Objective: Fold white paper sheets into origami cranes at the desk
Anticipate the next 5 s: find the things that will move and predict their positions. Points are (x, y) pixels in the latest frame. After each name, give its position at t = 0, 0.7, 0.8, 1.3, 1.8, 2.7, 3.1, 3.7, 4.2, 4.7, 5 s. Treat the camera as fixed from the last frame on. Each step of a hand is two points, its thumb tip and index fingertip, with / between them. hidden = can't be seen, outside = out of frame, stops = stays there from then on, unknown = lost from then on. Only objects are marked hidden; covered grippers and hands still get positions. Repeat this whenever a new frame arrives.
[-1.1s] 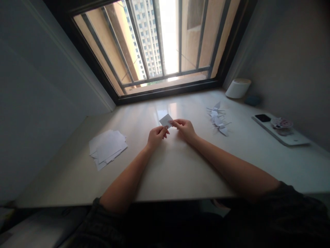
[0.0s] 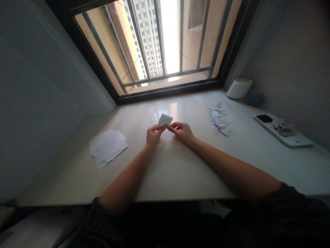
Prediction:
left hand: (167, 126)/(166, 130) (150, 118)/(155, 121) (144, 117)/(149, 119) (162, 123)/(161, 119) (165, 125)/(163, 123) (165, 125)/(158, 117) (166, 126)/(167, 125) (166, 126)/(165, 123) stops
right hand: (167, 127)/(168, 129) (167, 128)/(170, 131) (167, 128)/(170, 131) (170, 128)/(172, 130) (173, 122)/(172, 120) (168, 128)/(167, 122) (169, 125)/(169, 125) (171, 123)/(172, 125) stops

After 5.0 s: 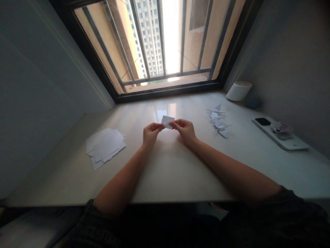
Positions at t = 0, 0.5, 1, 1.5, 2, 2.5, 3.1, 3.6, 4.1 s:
left hand: (165, 127)/(163, 126) (163, 125)/(161, 124) (164, 125)/(161, 123) (166, 126)/(161, 118) (167, 126)/(161, 118) (166, 126)/(161, 119) (166, 126)/(162, 120) (168, 128)/(167, 128) (167, 127)/(167, 128)
right hand: (171, 123)/(171, 124) (170, 124)/(171, 125) (170, 123)/(171, 124) (169, 125)/(170, 125) (169, 125)/(170, 124) (170, 124)/(171, 124) (170, 126)/(177, 124) (171, 125)/(179, 125) (170, 126)/(180, 126)

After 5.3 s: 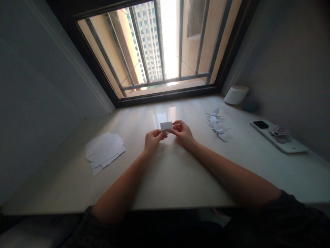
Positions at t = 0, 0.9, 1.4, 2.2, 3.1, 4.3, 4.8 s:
left hand: (167, 131)/(167, 133) (169, 133)/(169, 134) (162, 128)/(162, 129) (168, 134)/(169, 126) (164, 129)/(163, 128) (162, 128)/(159, 130) (165, 130)/(154, 129)

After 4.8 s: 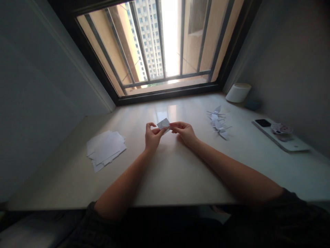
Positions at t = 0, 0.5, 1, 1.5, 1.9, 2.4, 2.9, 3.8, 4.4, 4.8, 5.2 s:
left hand: (167, 128)/(155, 127) (166, 128)/(156, 128) (167, 128)/(157, 127) (167, 129)/(157, 129) (166, 127)/(155, 128) (165, 128)/(158, 128) (167, 129)/(156, 127) (168, 130)/(164, 121) (165, 128)/(164, 128) stops

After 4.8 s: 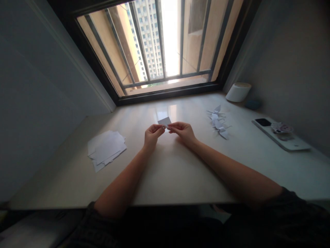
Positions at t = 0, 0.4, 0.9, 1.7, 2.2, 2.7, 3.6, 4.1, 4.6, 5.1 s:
small folded white paper: (164, 123) (164, 122) (165, 122) (165, 124) (166, 124) (167, 123) (168, 123) (165, 123) (168, 132) (168, 127)
left hand: (164, 128)/(162, 128) (164, 127)/(162, 128) (164, 127)/(162, 128) (166, 127)/(158, 122) (168, 130)/(162, 123) (167, 127)/(162, 123) (167, 129)/(163, 124) (163, 126)/(159, 123) (166, 131)/(165, 124) (168, 130)/(166, 122)
right hand: (169, 129)/(169, 126) (169, 128)/(169, 126) (169, 128)/(169, 126) (169, 128)/(173, 126) (169, 127)/(172, 123) (171, 125)/(174, 121) (170, 129)/(172, 122) (172, 126)/(170, 119) (169, 129)/(171, 121) (172, 125)/(170, 123)

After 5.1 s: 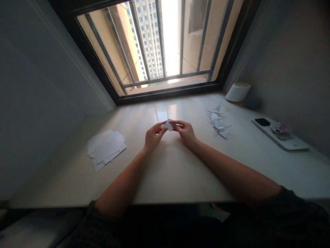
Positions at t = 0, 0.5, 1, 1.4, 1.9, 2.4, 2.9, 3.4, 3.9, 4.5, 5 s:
left hand: (168, 129)/(167, 122) (166, 128)/(164, 124) (166, 127)/(163, 121) stops

